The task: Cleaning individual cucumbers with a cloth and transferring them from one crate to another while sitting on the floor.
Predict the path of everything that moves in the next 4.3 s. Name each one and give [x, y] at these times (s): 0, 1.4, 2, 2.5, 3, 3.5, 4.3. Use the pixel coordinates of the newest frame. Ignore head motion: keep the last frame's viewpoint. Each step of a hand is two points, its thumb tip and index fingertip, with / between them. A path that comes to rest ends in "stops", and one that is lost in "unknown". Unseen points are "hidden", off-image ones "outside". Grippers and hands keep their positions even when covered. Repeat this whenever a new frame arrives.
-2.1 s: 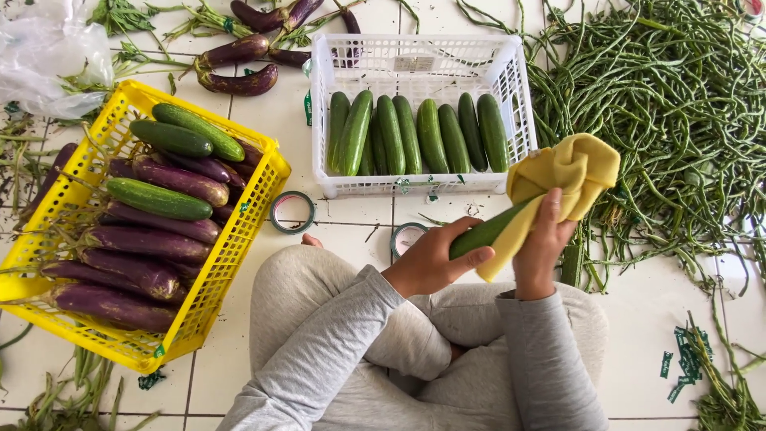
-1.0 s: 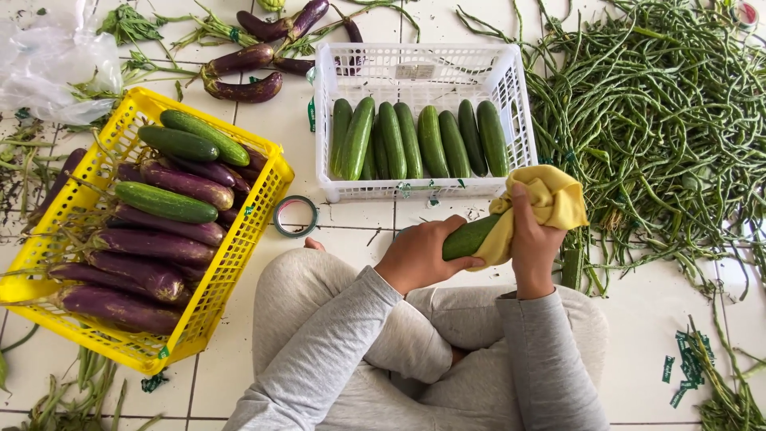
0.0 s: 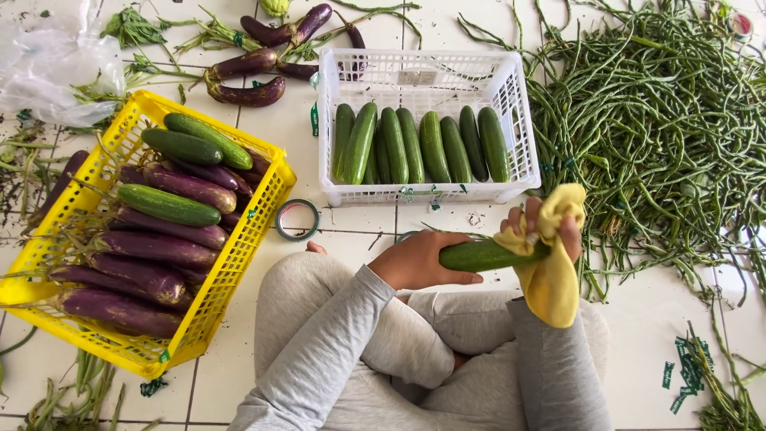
green cucumber: [488, 254] [426, 233] [524, 207] [503, 223] [502, 228] [494, 245] [487, 243]
yellow cloth: [552, 257] [452, 242] [507, 245] [575, 203] [563, 217] [531, 235] [521, 232]
left hand: [479, 283]/[476, 248] [396, 174]/[433, 188] [473, 230]/[475, 252] [488, 267]/[475, 256] [476, 255]/[470, 225] [478, 274]/[469, 251] [471, 272]/[460, 246]
right hand: [578, 217]/[551, 220] [411, 256]/[425, 232] [552, 200]/[543, 176] [571, 199]/[562, 187] [599, 197]/[584, 169] [559, 197]/[546, 204] [549, 196]/[540, 209]

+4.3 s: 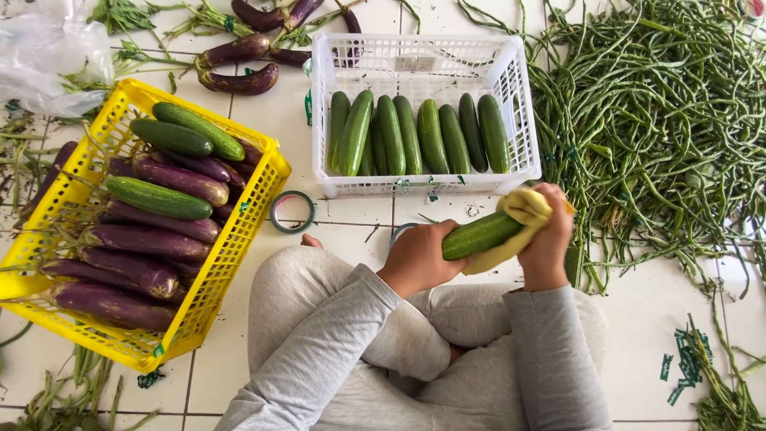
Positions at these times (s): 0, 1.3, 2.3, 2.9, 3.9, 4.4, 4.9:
green cucumber: [485, 233] [493, 234] [488, 235] [489, 237] [486, 240] [435, 191] [461, 221]
yellow cloth: [519, 223] [542, 221] [519, 231] [524, 230] [521, 234] [473, 252] [483, 244]
left hand: [469, 263]/[457, 237] [491, 270]/[474, 251] [475, 267]/[459, 243] [478, 270]/[458, 252] [480, 270]/[459, 258] [434, 190]/[434, 162] [474, 224]/[468, 178]
right hand: [547, 186]/[538, 200] [581, 193]/[553, 195] [546, 186]/[538, 179] [555, 180]/[534, 196] [552, 186]/[535, 196] [501, 228]/[484, 212] [491, 211]/[477, 207]

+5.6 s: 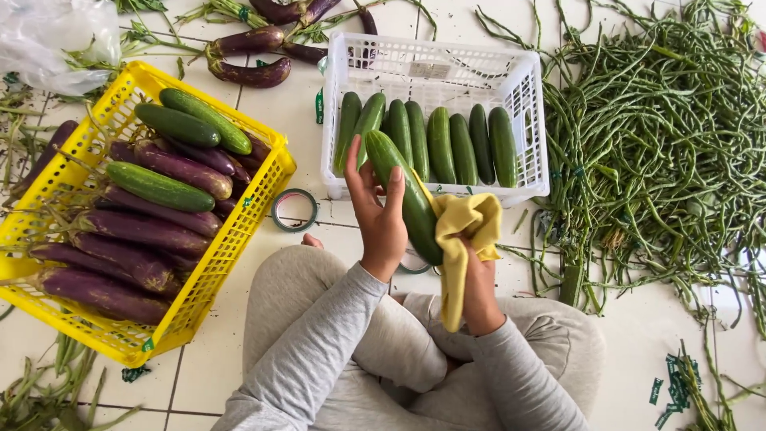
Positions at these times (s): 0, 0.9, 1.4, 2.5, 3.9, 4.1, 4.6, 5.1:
green cucumber: [408, 198] [503, 255] [508, 220] [498, 205] [499, 241] [481, 237] [487, 229] [430, 195]
yellow cloth: [464, 237] [590, 233] [586, 222] [543, 216] [567, 238] [521, 219] [541, 218] [444, 270]
left hand: [399, 171]/[357, 139] [487, 298]/[487, 268] [487, 260]/[487, 228] [488, 246]/[479, 218] [485, 271]/[479, 245] [478, 261]/[470, 232] [476, 223]/[474, 215] [435, 188]/[413, 147]
right hand: [461, 239]/[464, 222] [589, 236]/[572, 222] [610, 214]/[594, 218] [588, 211]/[570, 193] [551, 231]/[552, 212] [551, 198]/[543, 200] [544, 194]/[541, 192] [448, 256]/[436, 227]

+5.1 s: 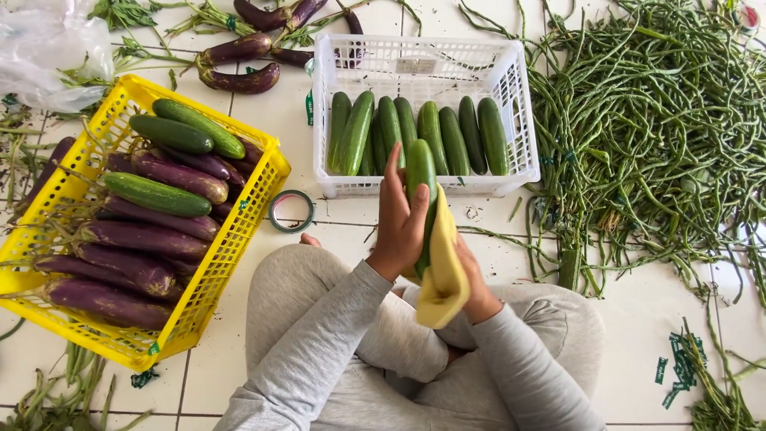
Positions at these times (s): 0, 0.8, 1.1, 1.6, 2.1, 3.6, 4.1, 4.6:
green cucumber: [421, 192] [503, 212] [507, 233] [492, 247] [489, 247] [460, 166] [488, 202] [499, 214]
yellow cloth: [442, 266] [505, 249] [537, 238] [541, 241] [532, 231] [458, 213] [527, 213] [527, 225]
left hand: [424, 184]/[400, 145] [491, 239]/[458, 178] [497, 261]/[478, 231] [488, 276]/[471, 255] [494, 275]/[474, 257] [447, 197]/[455, 173] [484, 230]/[477, 197] [491, 266]/[479, 183]
right hand: [445, 252]/[431, 223] [510, 223]/[492, 211] [562, 221]/[533, 221] [529, 208]/[507, 212] [563, 190]/[548, 194] [447, 223]/[476, 179] [558, 193]/[549, 181] [556, 184]/[532, 177]

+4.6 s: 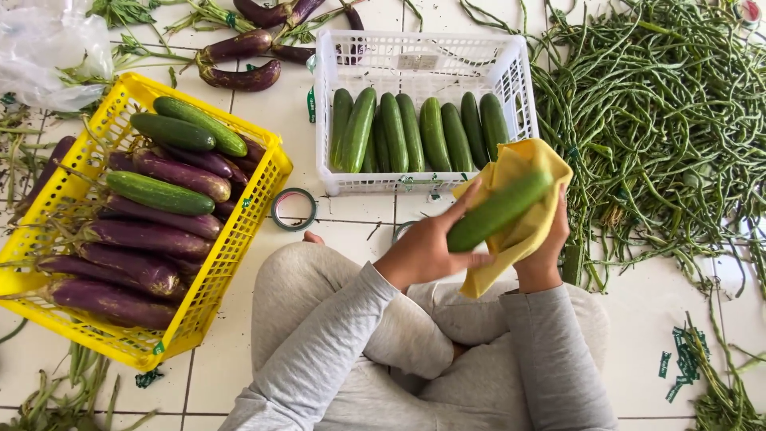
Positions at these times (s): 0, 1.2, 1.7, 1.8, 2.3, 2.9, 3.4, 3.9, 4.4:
green cucumber: [499, 210] [414, 167] [435, 281] [455, 281] [369, 165] [449, 200] [480, 214] [490, 239] [482, 231]
yellow cloth: [527, 220] [420, 239] [455, 233] [477, 225] [400, 226] [477, 240] [525, 214] [533, 217] [532, 212]
left hand: [492, 261]/[479, 179] [408, 174]/[376, 149] [443, 193]/[466, 190] [466, 211]/[479, 200] [333, 166]/[357, 161] [438, 183]/[426, 170] [474, 223]/[450, 207] [483, 252]/[461, 268] [483, 263]/[462, 232]
right hand: [556, 178]/[532, 172] [413, 252]/[436, 190] [459, 221]/[480, 178] [483, 205]/[508, 160] [400, 251]/[415, 199] [520, 195]/[501, 194] [558, 191]/[544, 201] [588, 203]/[562, 193] [563, 192]/[550, 191]

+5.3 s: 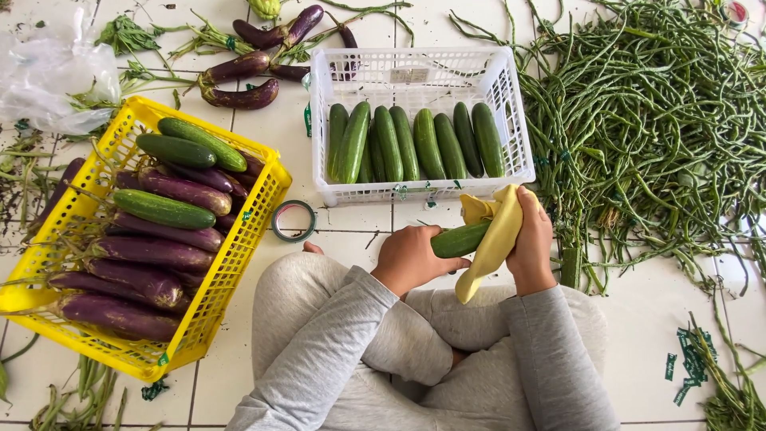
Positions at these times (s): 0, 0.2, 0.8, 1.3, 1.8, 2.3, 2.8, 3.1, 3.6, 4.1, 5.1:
green cucumber: [463, 238] [478, 244] [466, 240] [463, 238] [467, 241] [470, 248] [477, 249] [467, 241] [484, 224] [439, 227] hidden
yellow cloth: [494, 236] [518, 221] [501, 233] [493, 240] [505, 236] [515, 230] [528, 223] [502, 243] [466, 215] [467, 247] [442, 276]
left hand: [467, 267]/[441, 246] [477, 273]/[452, 267] [456, 268]/[443, 250] [451, 261]/[438, 242] [448, 268]/[441, 247] [461, 277]/[447, 258] [467, 276]/[451, 255] [458, 266]/[444, 243] [445, 240]/[434, 226] [411, 217]/[433, 204] [443, 246]/[476, 200]
right hand: [525, 187]/[517, 196] [563, 191]/[540, 190] [537, 182]/[526, 190] [527, 187]/[521, 197] [534, 187]/[528, 194] [540, 186]/[533, 192] [556, 189]/[548, 190] [533, 189]/[529, 198] [434, 227]/[439, 215] [462, 216]/[461, 234] [442, 246]/[448, 228]

